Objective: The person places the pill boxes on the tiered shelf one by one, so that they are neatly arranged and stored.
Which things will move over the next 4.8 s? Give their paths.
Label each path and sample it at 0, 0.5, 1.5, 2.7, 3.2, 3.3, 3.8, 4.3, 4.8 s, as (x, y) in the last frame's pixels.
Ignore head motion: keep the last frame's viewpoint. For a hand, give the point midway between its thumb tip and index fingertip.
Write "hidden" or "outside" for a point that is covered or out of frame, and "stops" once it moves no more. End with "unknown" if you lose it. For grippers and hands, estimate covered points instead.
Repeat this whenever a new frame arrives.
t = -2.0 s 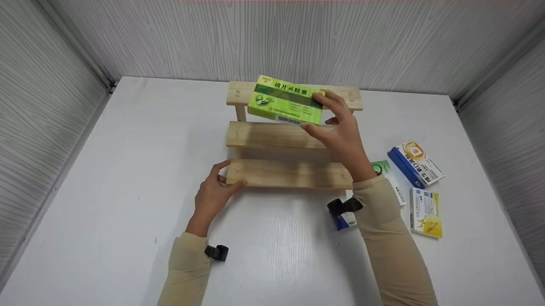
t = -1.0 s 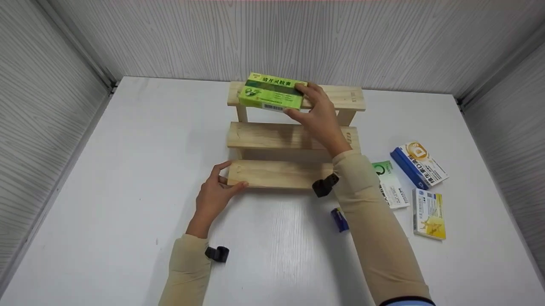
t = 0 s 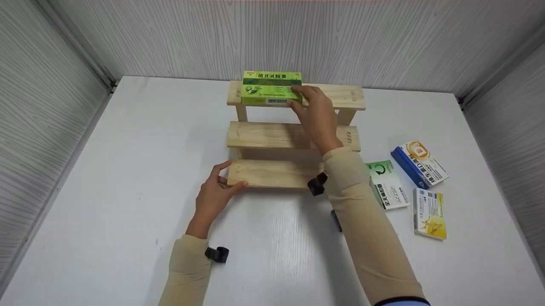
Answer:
blue and white vitamin D box: (420, 165) (420, 165) (420, 165) (421, 165) (421, 165) (421, 166) (435, 161) (454, 137) (439, 100)
right hand: (286, 91) (306, 86) (423, 123) (432, 170) (433, 172) (434, 172) (452, 166) (471, 145) (455, 115)

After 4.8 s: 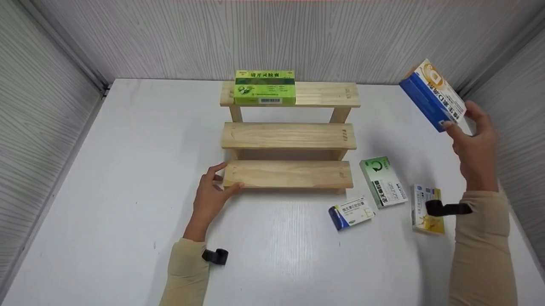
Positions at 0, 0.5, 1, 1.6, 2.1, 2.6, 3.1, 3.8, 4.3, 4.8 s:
blue and white vitamin D box: (433, 95) (378, 75) (346, 78) (333, 87) stops
right hand: (450, 109) (400, 86) (371, 81) (355, 85) (350, 84) (355, 85) (380, 97) (396, 151) (392, 186) (386, 192)

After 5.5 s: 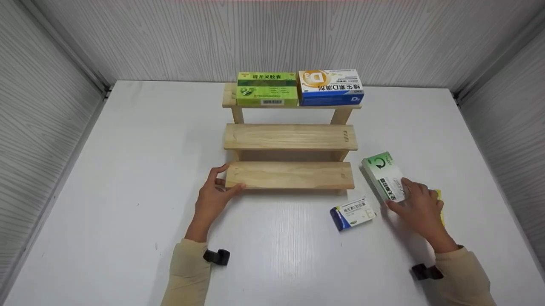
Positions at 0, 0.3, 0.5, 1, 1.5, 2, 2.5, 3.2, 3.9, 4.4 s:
white and green pill box: (385, 178) (394, 171) (390, 167) (367, 155) (329, 148) (293, 143) (276, 134) (256, 138) stops
right hand: (391, 187) (401, 181) (399, 177) (379, 164) (344, 151) (308, 144) (289, 135) (269, 137) (283, 133) (324, 158)

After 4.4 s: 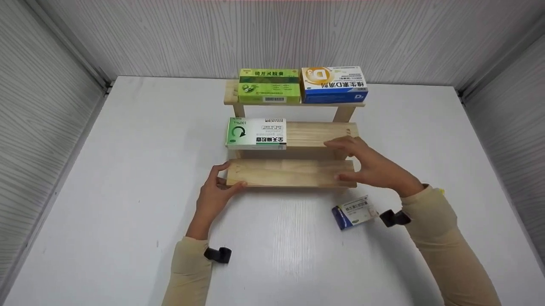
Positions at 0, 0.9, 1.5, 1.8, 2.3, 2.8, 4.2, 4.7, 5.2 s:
small white and blue pill box: (354, 212) (354, 212) (356, 213) (365, 208) (373, 180) (348, 146) (331, 130) stops
right hand: (326, 157) (359, 206) (362, 205) (370, 200) (378, 174) (356, 141) (396, 138) (426, 170) (432, 187)

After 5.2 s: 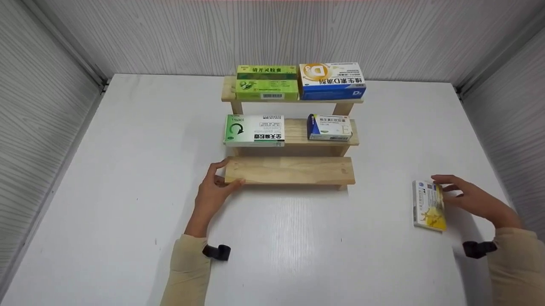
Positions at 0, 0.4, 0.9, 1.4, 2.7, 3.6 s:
yellow and white pill box: (429, 205) (429, 210) (412, 212) (405, 207) (326, 174) (269, 166)
right hand: (430, 184) (432, 191) (416, 198) (413, 200) (336, 170) (279, 163)

